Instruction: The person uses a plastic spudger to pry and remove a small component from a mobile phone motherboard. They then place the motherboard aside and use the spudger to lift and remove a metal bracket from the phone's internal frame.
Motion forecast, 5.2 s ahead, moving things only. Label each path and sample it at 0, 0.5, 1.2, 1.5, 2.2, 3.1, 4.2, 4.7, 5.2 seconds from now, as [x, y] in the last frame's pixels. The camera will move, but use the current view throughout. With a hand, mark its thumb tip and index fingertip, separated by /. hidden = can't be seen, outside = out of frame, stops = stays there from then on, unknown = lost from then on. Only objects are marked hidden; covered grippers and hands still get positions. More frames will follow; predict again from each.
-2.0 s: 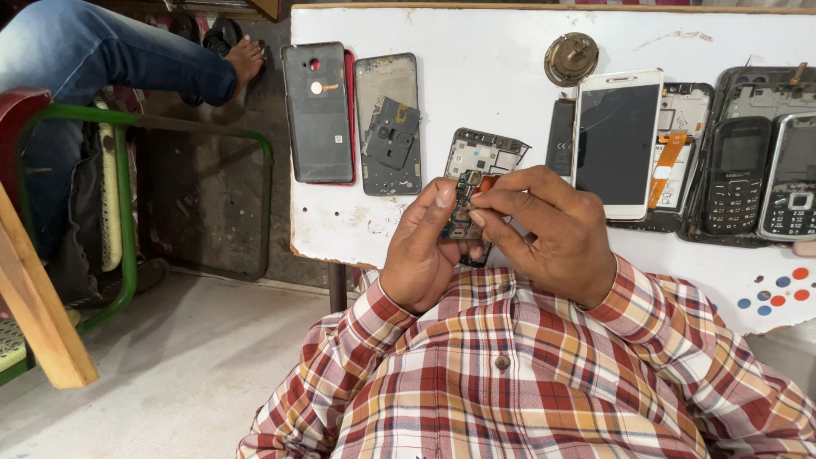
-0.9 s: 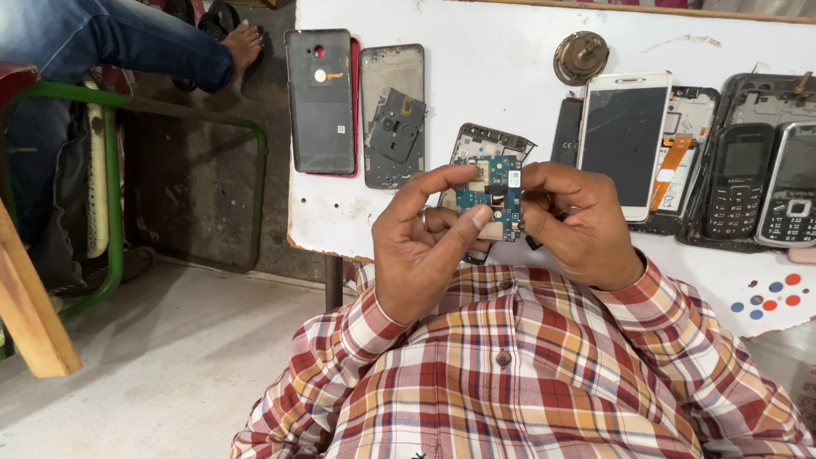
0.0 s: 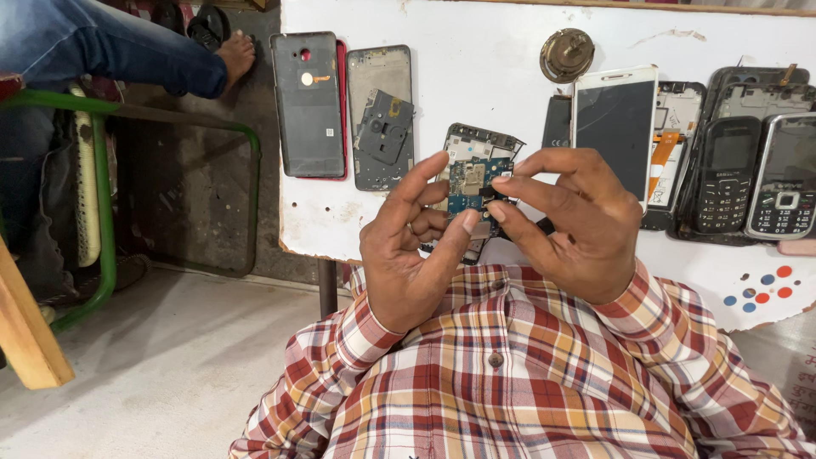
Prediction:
blue phone motherboard: [479, 195] [485, 201] [473, 196] [463, 199] [468, 208] [483, 204] [510, 112] stops
slim silver tweezer-like prying tool: hidden [606, 183] [604, 235] [603, 255] [663, 272] [607, 210] [637, 114] [587, 179] [615, 174]
left hand: [465, 220]/[439, 156] [475, 227]/[460, 176] [454, 202]/[448, 158] [444, 200]/[444, 161] [453, 208]/[459, 169] [479, 216]/[485, 173] [510, 121]/[509, 90] [502, 112]/[509, 83] [508, 122]/[504, 84]
right hand: [494, 209]/[503, 184] [495, 209]/[497, 198] [528, 196]/[528, 184] [643, 186]/[619, 181] [660, 245]/[595, 259] [553, 210]/[553, 197] [557, 124]/[565, 113] [534, 150]/[542, 140] [564, 145]/[572, 138]

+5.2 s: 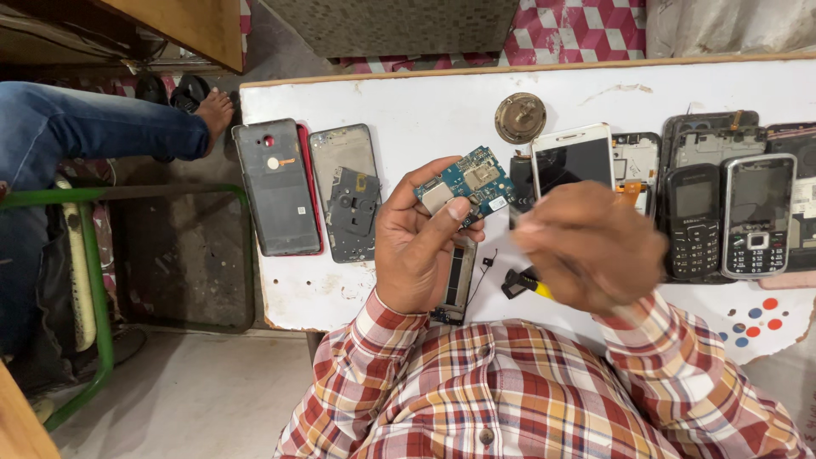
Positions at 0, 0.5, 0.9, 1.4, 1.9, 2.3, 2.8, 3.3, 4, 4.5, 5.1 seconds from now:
blue phone motherboard: [465, 189] [489, 222] [503, 228] [474, 236] [468, 230] [479, 220] [484, 223] [480, 219] [479, 228] [479, 235] [422, 227]
slim silver tweezer-like prying tool: [575, 240] [600, 226] [601, 215] [571, 229] [552, 223] [559, 221] [564, 230] [563, 233] [551, 239] [550, 240] [569, 204]
left hand: [463, 202]/[456, 160] [477, 237]/[480, 194] [481, 245]/[488, 218] [455, 234]/[473, 215] [451, 238]/[449, 214] [468, 248]/[460, 191] [473, 253]/[462, 193] [493, 275]/[464, 187] [485, 260]/[462, 190] [483, 277]/[465, 200] [446, 256]/[396, 191]
right hand: [516, 230]/[520, 227] [528, 208]/[509, 203] [531, 216]/[511, 216] [507, 235]/[490, 230] [508, 233]/[486, 214] [512, 222]/[496, 209] [508, 233]/[488, 218] [505, 231]/[496, 227] [491, 238]/[484, 222] [493, 227]/[481, 217] [521, 189]/[511, 182]

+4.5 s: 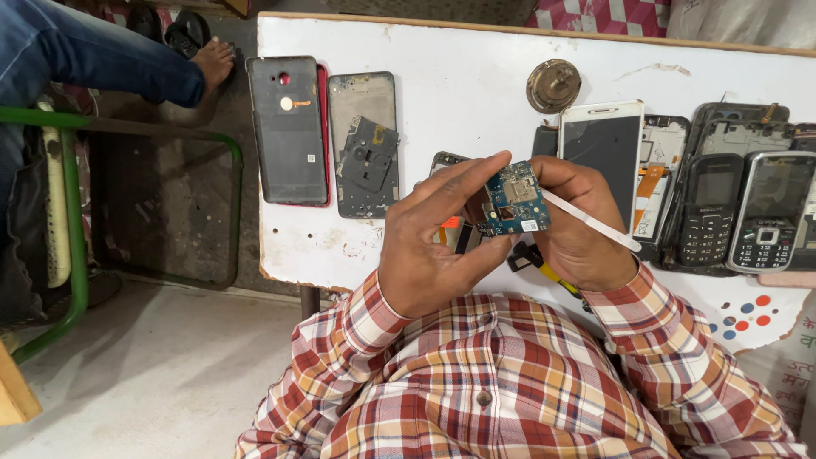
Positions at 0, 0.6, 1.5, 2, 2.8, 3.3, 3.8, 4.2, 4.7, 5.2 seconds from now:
blue phone motherboard: [507, 200] [449, 185] [394, 189] [395, 189] [472, 208] [490, 210] [493, 209] [463, 234] [457, 220] [457, 224]
slim silver tweezer-like prying tool: [579, 214] [603, 179] [514, 134] [612, 165] [572, 228] [581, 218] [586, 218] [537, 288] [559, 250] [550, 260]
small black camera module: hidden [539, 155] [506, 126] [489, 110] stops
left hand: [508, 243]/[504, 158] [470, 218]/[427, 144] [419, 217]/[380, 153] [419, 219]/[383, 153] [463, 236]/[457, 173] [452, 230]/[459, 179] [447, 230]/[460, 179] [427, 207]/[460, 178] [431, 213]/[435, 156] [428, 213]/[436, 161]
right hand: [521, 194]/[508, 185] [555, 159]/[545, 151] [488, 110]/[486, 94] [543, 133]/[551, 126] [514, 206]/[508, 205] [529, 194]/[517, 199] [533, 200]/[526, 195] [485, 251]/[486, 253] [512, 233]/[514, 220] [498, 244]/[500, 230]

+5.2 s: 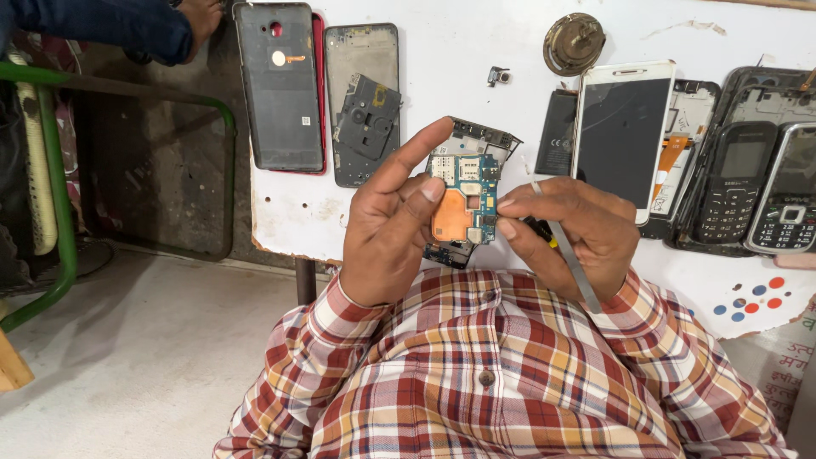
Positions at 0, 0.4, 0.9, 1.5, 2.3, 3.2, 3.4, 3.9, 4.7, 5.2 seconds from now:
blue phone motherboard: [463, 199] [462, 200] [469, 201] [482, 195] [463, 197] [495, 207] [492, 220] [481, 194] [467, 195] [467, 213]
slim silver tweezer-like prying tool: [562, 240] [552, 243] [556, 234] [568, 226] [574, 239] [581, 219] [593, 207] [591, 215] [594, 215] [676, 239]
left hand: [432, 186]/[441, 129] [439, 181]/[453, 129] [439, 204]/[444, 147] [475, 218]/[468, 152] [458, 202]/[454, 155] [504, 247]/[489, 139] [504, 266]/[501, 164] [469, 209]/[469, 162] [467, 200]/[457, 180] [474, 227]/[461, 213]
right hand: [506, 222]/[509, 206] [494, 229]/[502, 210] [500, 224]/[504, 206] [514, 207]/[520, 194] [512, 228]/[520, 216] [524, 196]/[524, 183] [537, 189]/[533, 171] [527, 203]/[537, 182] [555, 189]/[552, 140] [622, 214]/[576, 170]

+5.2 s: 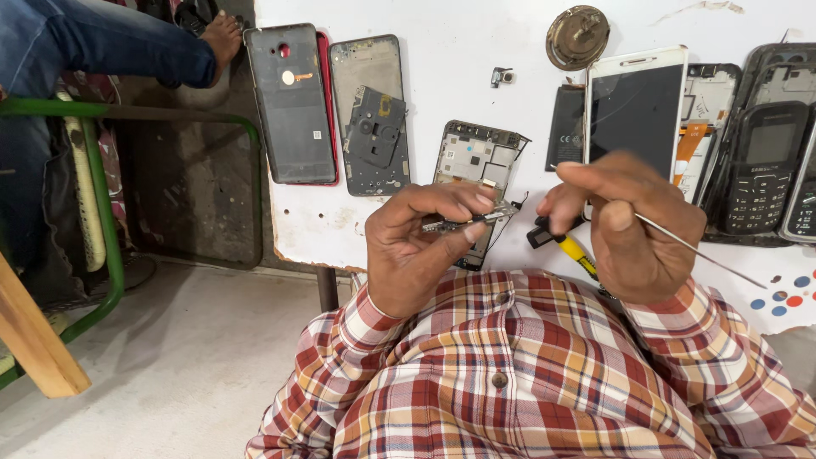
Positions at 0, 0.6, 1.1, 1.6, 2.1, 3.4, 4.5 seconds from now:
blue phone motherboard: [468, 219] [465, 226] [476, 225] [474, 215] [471, 217] [479, 216] [483, 237]
slim silver tweezer-like prying tool: [676, 237] [638, 251] [613, 254] [632, 233] [653, 211] [560, 218] [583, 223]
left hand: [477, 233]/[461, 221] [478, 236]/[469, 221] [481, 236]/[484, 207] [487, 229]/[469, 183] [487, 231]/[474, 194] [482, 228]/[469, 153] [480, 258]/[487, 259]
right hand: [618, 214]/[571, 172] [549, 239]/[557, 227] [541, 241]/[545, 229] [508, 255]/[503, 247] [601, 192]/[584, 180] [519, 203]/[526, 191] [539, 244]/[541, 208]

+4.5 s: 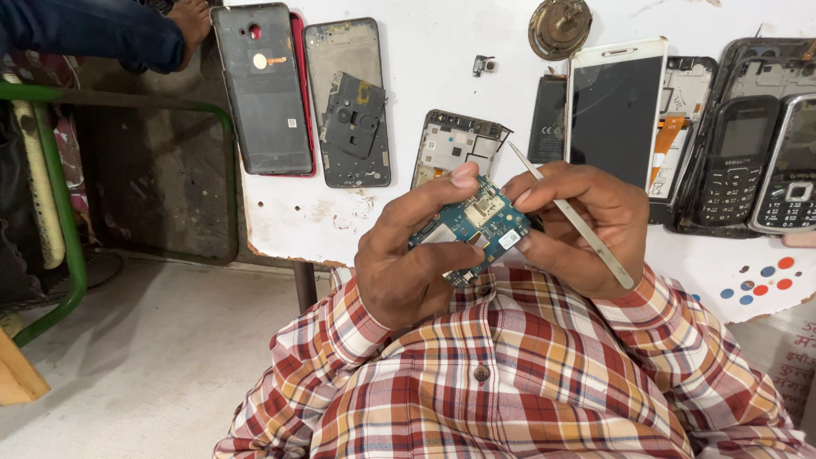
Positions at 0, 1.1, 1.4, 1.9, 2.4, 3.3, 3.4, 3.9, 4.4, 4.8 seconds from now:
blue phone motherboard: [469, 229] [462, 201] [460, 205] [473, 215] [471, 218] [484, 218] [485, 211] [461, 207] [454, 209] [456, 218]
slim silver tweezer-like prying tool: [570, 214] [549, 196] [545, 197] [540, 204] [536, 203] [535, 200] [535, 201] [539, 203] [541, 218] [528, 232]
left hand: [466, 251]/[474, 251] [471, 215]/[454, 135] [472, 215]/[450, 131] [480, 226]/[479, 155] [487, 235]/[480, 158] [485, 231]/[485, 177] [483, 231]/[479, 178] [475, 225]/[456, 158] [453, 211]/[459, 132] [450, 213]/[477, 149]
right hand: [525, 236]/[528, 199] [503, 198]/[509, 169] [495, 202]/[500, 178] [498, 205]/[507, 190] [499, 211]/[512, 199] [494, 210]/[514, 198] [493, 210]/[514, 200] [496, 215]/[504, 196] [495, 227]/[490, 202] [483, 252]/[480, 232]

